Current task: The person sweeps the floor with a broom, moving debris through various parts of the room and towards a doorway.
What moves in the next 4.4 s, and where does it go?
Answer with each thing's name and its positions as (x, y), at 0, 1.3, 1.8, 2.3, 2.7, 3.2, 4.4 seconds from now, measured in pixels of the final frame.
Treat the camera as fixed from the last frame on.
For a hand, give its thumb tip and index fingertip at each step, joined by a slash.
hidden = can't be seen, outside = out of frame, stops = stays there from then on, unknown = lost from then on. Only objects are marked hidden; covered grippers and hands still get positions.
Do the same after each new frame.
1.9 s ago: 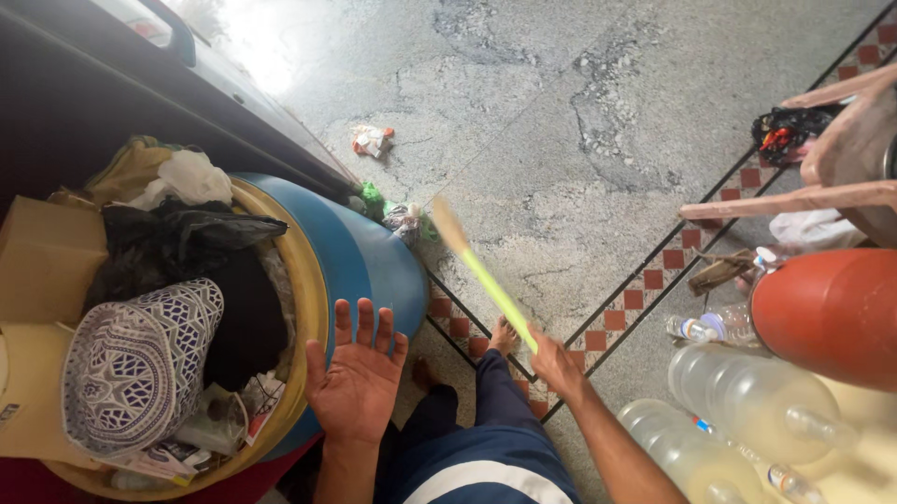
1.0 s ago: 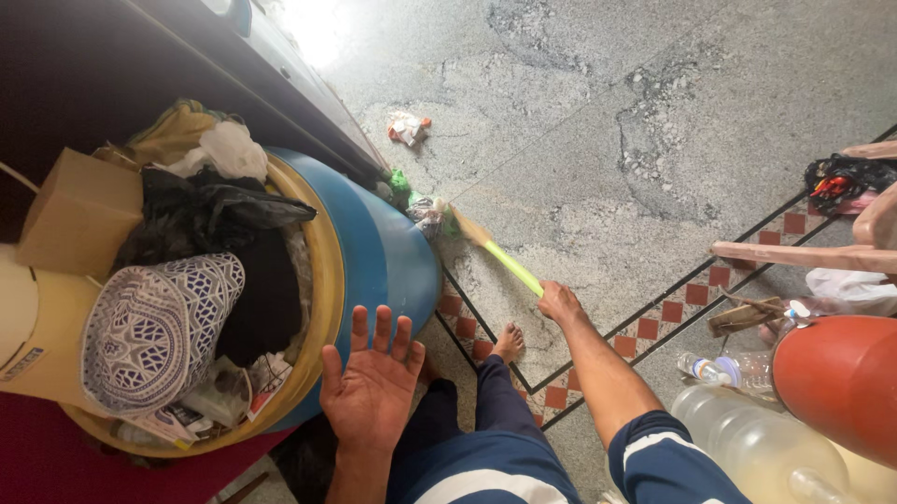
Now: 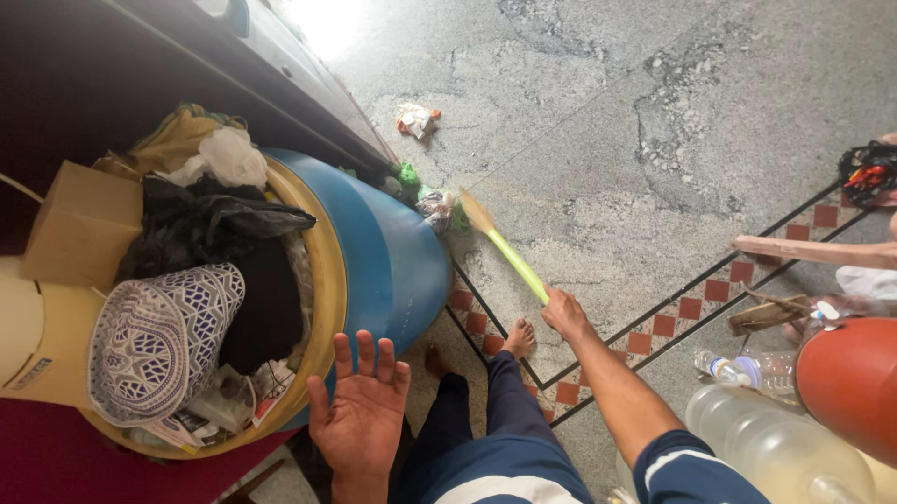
grass broom with lime-green handle: (503, 245) (545, 287) (534, 440) (528, 261) (565, 453) (510, 250) (650, 321)
left hand: (306, 377)/(342, 337) (369, 300)/(410, 275) (407, 260)/(454, 260) (382, 281)/(429, 284) (385, 297)/(429, 303) (378, 299)/(422, 303) (481, 234)/(524, 233)
right hand: (547, 299)/(542, 276) (580, 372)/(579, 348) (500, 470)/(499, 473) (472, 350)/(504, 337) (520, 473)/(531, 476) (461, 336)/(491, 321) (591, 385)/(631, 375)

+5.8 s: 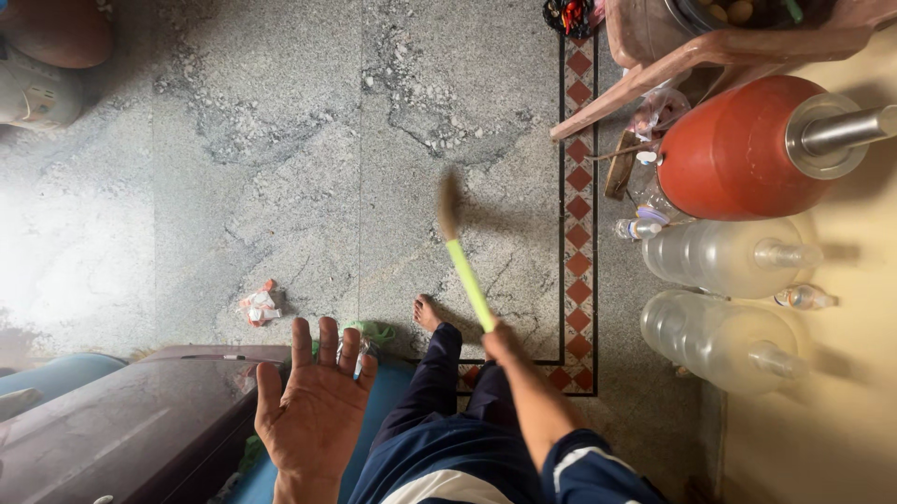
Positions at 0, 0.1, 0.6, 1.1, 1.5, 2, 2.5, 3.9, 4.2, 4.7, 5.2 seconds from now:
grass broom with lime-green handle: (460, 258) (406, 277) (581, 234) (380, 244) (605, 193) (421, 216) (519, 148) (454, 69) (566, 53) (364, 68) (569, 27)
left hand: (258, 364)/(300, 325) (256, 358)/(298, 319) (250, 329)/(293, 291) (294, 243)/(337, 214) (325, 185)/(368, 159) (331, 165)/(374, 137) (259, 165)/(305, 131) (75, 50)/(122, 14) outside outside outside
right hand: (486, 333)/(485, 303) (457, 337)/(453, 304) (570, 306)/(584, 289) (453, 292)/(438, 266) (593, 273)/(607, 244) (509, 263)/(494, 236) (530, 221)/(535, 197) (480, 162)/(490, 141) (550, 108)/(559, 103) (442, 127)/(431, 104) (563, 78)/(564, 79)

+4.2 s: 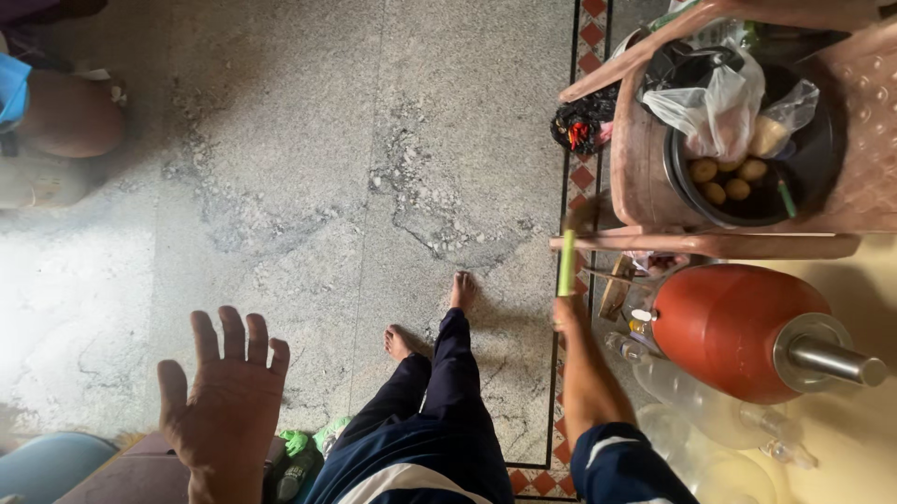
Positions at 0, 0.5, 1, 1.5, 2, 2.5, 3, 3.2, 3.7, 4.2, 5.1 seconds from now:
grass broom with lime-green handle: (568, 245) (374, 267) (572, 218) (404, 208) (578, 200) (365, 187) (499, 131) (409, 144) (577, 46) (400, 106) (384, 33)
left hand: (159, 371)/(201, 316) (200, 333)/(237, 286) (213, 329)/(248, 288) (168, 243)/(213, 204) (152, 177)/(200, 148) (175, 138)/(217, 108) (188, 100)/(232, 77) (211, 47)/(254, 25) outside outside outside
right hand: (550, 299)/(559, 288) (445, 328)/(436, 301) (564, 269)/(565, 264) (484, 283)/(478, 252) (554, 239)/(579, 226) (438, 244)/(436, 206) (514, 194)/(524, 185) (464, 198)/(463, 181) (570, 122)/(576, 109) (487, 152)/(479, 145) (462, 70)/(445, 42)

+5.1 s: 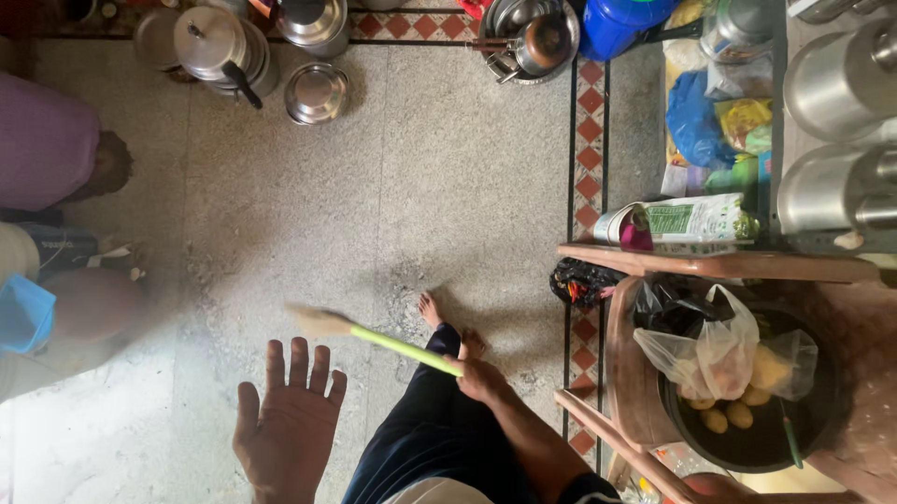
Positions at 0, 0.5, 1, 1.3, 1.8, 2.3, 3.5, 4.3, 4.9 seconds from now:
grass broom with lime-green handle: (371, 336) (531, 232) (423, 229) (649, 170) (498, 191) (698, 65) (677, 128) (398, 226) (407, 279)
left hand: (240, 382)/(276, 347) (237, 303)/(275, 275) (276, 252)/(316, 228) (336, 223)/(371, 199) (447, 147)/(474, 127) (481, 127)/(502, 104) (434, 165)/(455, 135) (208, 303)/(237, 265) (206, 295)/(239, 261)
right hand: (448, 361)/(430, 344) (530, 292)/(539, 298) (476, 302)/(475, 283) (632, 231)/(632, 232) (562, 237)/(560, 226) (724, 142)/(729, 119) (680, 195)/(690, 177) (472, 302)/(461, 273) (454, 301)/(456, 272)

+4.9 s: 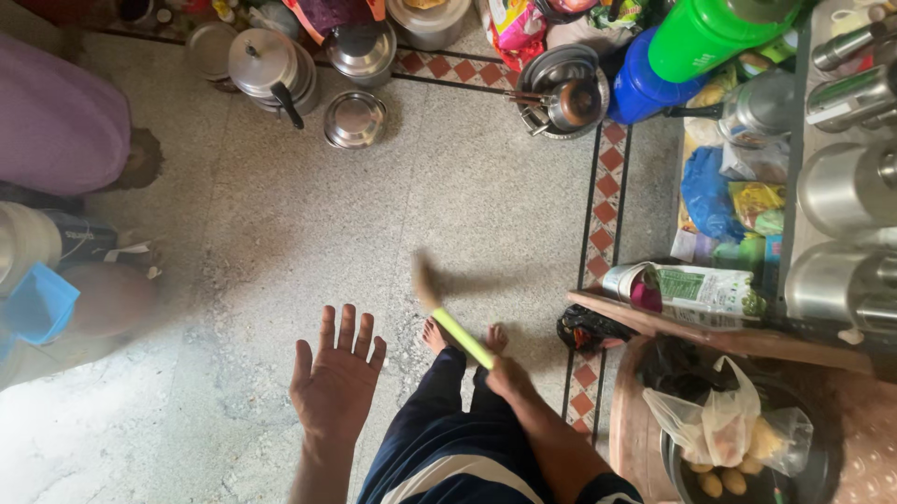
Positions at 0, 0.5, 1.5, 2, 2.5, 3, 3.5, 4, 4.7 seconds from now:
grass broom with lime-green handle: (448, 323) (516, 184) (500, 34) (454, 49) (433, 162) outside (442, 153) (507, 52) (344, 211)
left hand: (299, 340)/(331, 310) (252, 324)/(282, 288) (325, 151)/(342, 137) (304, 184)/(316, 158) (301, 169)/(314, 141) (324, 147)/(338, 143) (339, 127)/(352, 123) (347, 119)/(359, 115) (300, 322)/(306, 292)
right hand: (492, 350)/(496, 322) (543, 254)/(551, 249) (571, 81)/(561, 55) (513, 76)/(499, 61) (513, 145)/(498, 147) (551, 13)/(539, 3) (505, 159)/(492, 158) (557, 92)/(552, 76) (425, 227)/(413, 211)

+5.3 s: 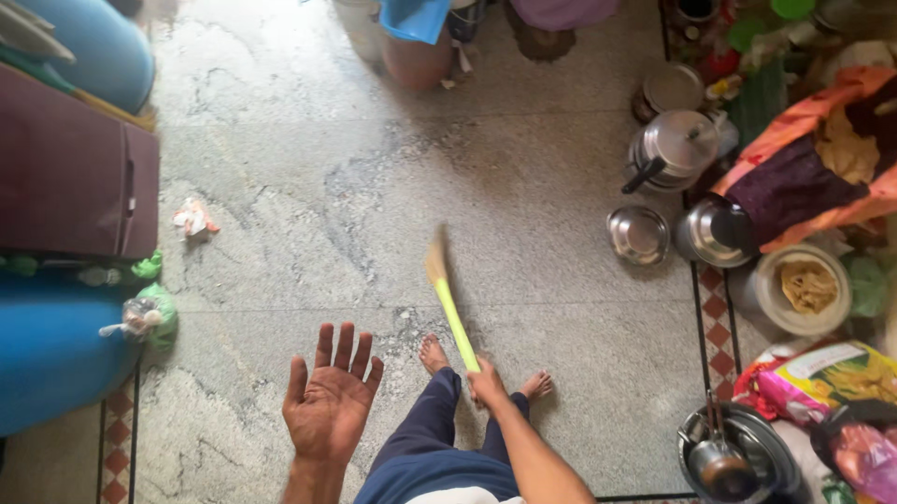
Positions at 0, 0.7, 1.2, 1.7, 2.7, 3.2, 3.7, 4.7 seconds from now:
grass broom with lime-green handle: (446, 297) (403, 378) (380, 283) (450, 359) (459, 252) (489, 319) (479, 253) (406, 199)
left hand: (295, 357)/(329, 329) (221, 442)/(242, 397) outside/(342, 470) outside/(369, 476) outside/(369, 465) (311, 483)/(316, 435) (208, 449)/(230, 408) (218, 382)/(243, 344)
right hand: (459, 363)/(461, 346) (465, 388)/(453, 368) (483, 295)/(458, 283) (465, 315)/(470, 313) (505, 225)/(502, 229) (538, 299)/(536, 301) (519, 353)/(528, 307) (437, 283)/(443, 254)

